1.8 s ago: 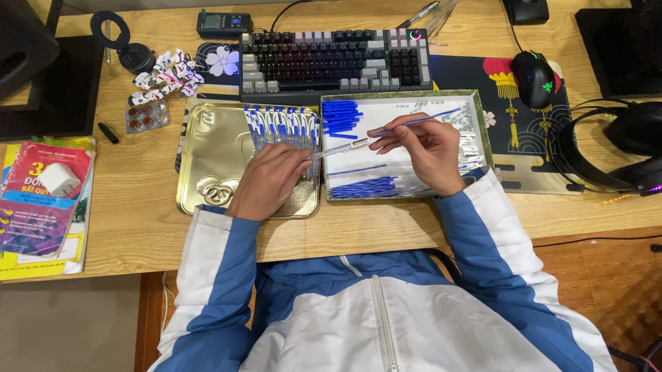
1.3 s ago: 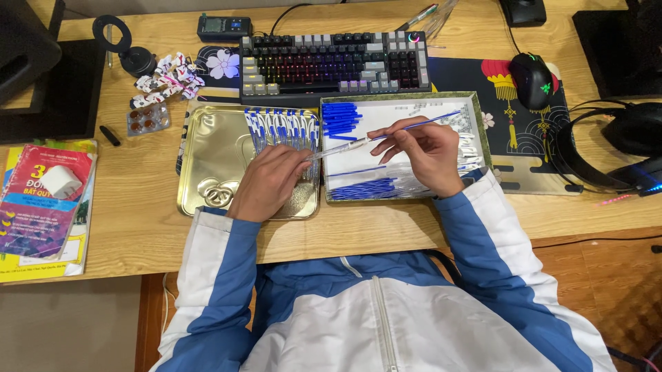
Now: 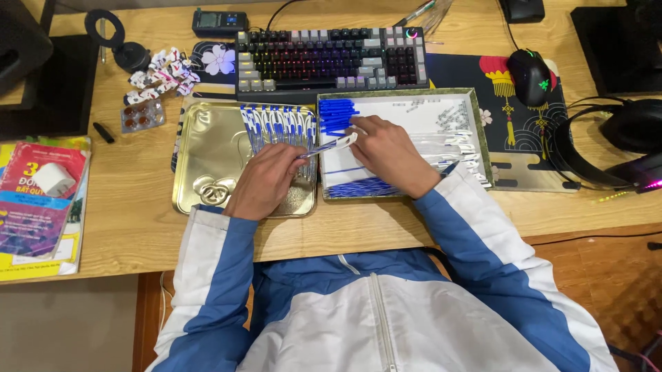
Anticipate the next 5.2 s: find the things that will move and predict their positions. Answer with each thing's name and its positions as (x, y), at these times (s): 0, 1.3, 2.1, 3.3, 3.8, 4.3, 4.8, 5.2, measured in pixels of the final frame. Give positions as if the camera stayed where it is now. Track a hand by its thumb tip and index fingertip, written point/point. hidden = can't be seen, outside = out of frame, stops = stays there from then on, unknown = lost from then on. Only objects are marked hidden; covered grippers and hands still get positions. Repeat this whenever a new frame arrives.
blue pen plunger: hidden hidden (341, 148) (380, 118) (379, 126) (383, 123) (384, 119) (376, 115)
right hand: (350, 142)/(355, 140) (344, 149)/(354, 155) (343, 155)/(334, 150) (381, 109)/(370, 93) (362, 129)/(359, 123) (365, 129)/(360, 127) (381, 113)/(361, 108) (372, 117)/(359, 112)

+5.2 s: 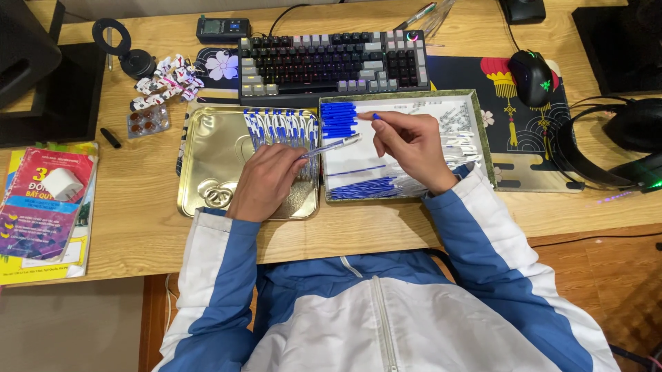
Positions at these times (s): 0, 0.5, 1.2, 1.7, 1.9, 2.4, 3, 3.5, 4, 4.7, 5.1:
clear pen barrel with white clip: (331, 147) (332, 147) (328, 142) (330, 145) (332, 147) (334, 148) (336, 159) (331, 166) (335, 170) (274, 119) (231, 136)
blue pen plunger: (376, 119) (378, 136) (380, 134) (383, 136) (384, 138) (383, 140) (376, 155) hidden hidden hidden hidden
left hand: (302, 162)/(308, 155) (302, 159)/(308, 149) (296, 155)/(305, 141) (301, 158)/(307, 145) (299, 159)/(307, 146) (300, 158)/(308, 147) (300, 171)/(313, 160) (311, 173)/(316, 169) (315, 175)/(319, 171) (273, 145)/(274, 123) (236, 150)/(223, 132)
right hand: (373, 120)/(360, 115) (365, 138)/(355, 127) (363, 142)/(358, 132) (369, 141)/(360, 132) (369, 144)/(359, 136) (368, 146)/(358, 136) (361, 161)/(339, 151) (342, 174)/(328, 140) (340, 174)/(329, 168) (354, 146)/(352, 97) (361, 141)/(353, 97)

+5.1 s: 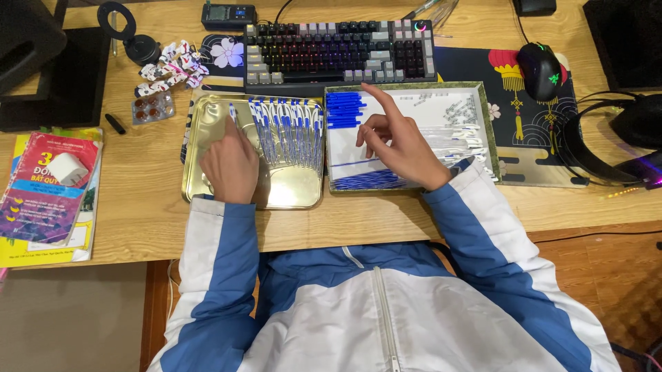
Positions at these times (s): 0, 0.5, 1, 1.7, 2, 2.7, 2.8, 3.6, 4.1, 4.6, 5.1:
clear pen barrel with white clip: (236, 123) (251, 128) hidden hidden hidden hidden hidden hidden hidden hidden hidden
left hand: (241, 137)/(228, 119) (261, 141)/(244, 127) (256, 134)/(253, 133) (271, 137)/(251, 122) (271, 135)/(251, 120) (264, 126)/(249, 108) (263, 125)/(254, 107) (322, 163)/(333, 154) stops
right hand: (366, 130)/(360, 85) (369, 127)/(353, 110) (397, 109)/(391, 103) (431, 128)/(429, 120) (423, 134)/(423, 126) (425, 121)/(422, 113) (427, 109)/(421, 101) (346, 166)/(342, 165) (373, 136)/(369, 144) (455, 106)/(453, 95) (451, 116)/(450, 109)

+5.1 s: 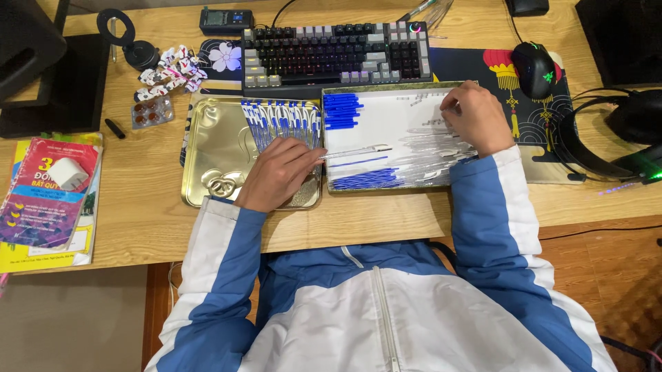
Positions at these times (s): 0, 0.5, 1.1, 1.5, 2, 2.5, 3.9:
clear pen barrel with white clip: (356, 152) (357, 152) (355, 148) (355, 148) (347, 140) (350, 143) (354, 142)
right hand: (447, 116)/(446, 109) (453, 98)/(451, 96) (450, 86)/(451, 88) (454, 85)/(452, 79) (459, 77)/(447, 76) (454, 88)/(445, 82) (393, 116)/(387, 111)

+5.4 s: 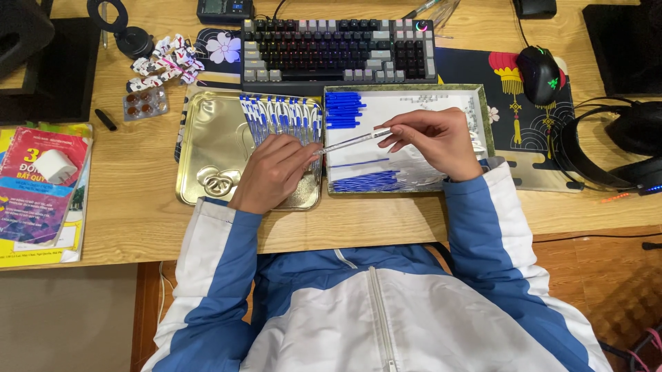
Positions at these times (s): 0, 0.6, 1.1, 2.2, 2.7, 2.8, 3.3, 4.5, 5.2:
clear pen barrel with white clip: (353, 142) (353, 154) (334, 146) (334, 137) (338, 133) (339, 134) (342, 138) (344, 144) (346, 145)
left hand: (314, 157)/(320, 149) (313, 160)/(325, 149) (310, 156)/(322, 148) (308, 153)/(320, 142) (300, 153)/(317, 139) (301, 152)/(318, 140) (303, 155)/(320, 143) stops
right hand: (392, 129)/(385, 126) (372, 165)/(369, 150) (364, 185)/(359, 173) (408, 126)/(409, 122) (418, 123)/(410, 123) (415, 125)/(408, 125) (414, 126)/(405, 127) (352, 167)/(347, 146) (364, 157)/(361, 149)

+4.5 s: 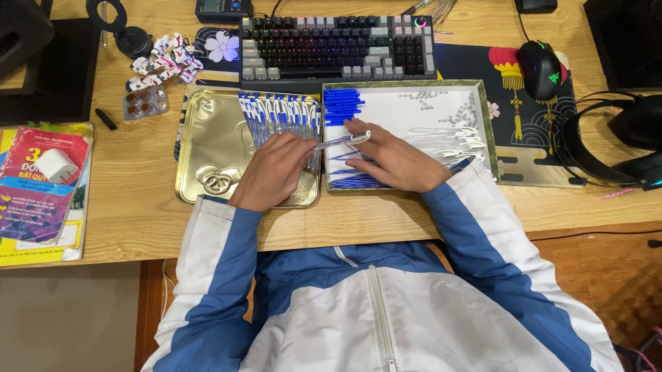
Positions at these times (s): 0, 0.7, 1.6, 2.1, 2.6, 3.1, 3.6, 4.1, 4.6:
blue pen plunger: hidden hidden (354, 162) (363, 146) (391, 124) (392, 122) (389, 124) (379, 126) (389, 124)
right hand: (349, 163)/(344, 143) (362, 154)/(359, 146) (360, 168)/(359, 161) (360, 147)/(357, 148) (388, 124)/(384, 123) (389, 124)/(389, 119) (380, 127)/(379, 120) (385, 121)/(381, 120) (380, 127)/(379, 117)

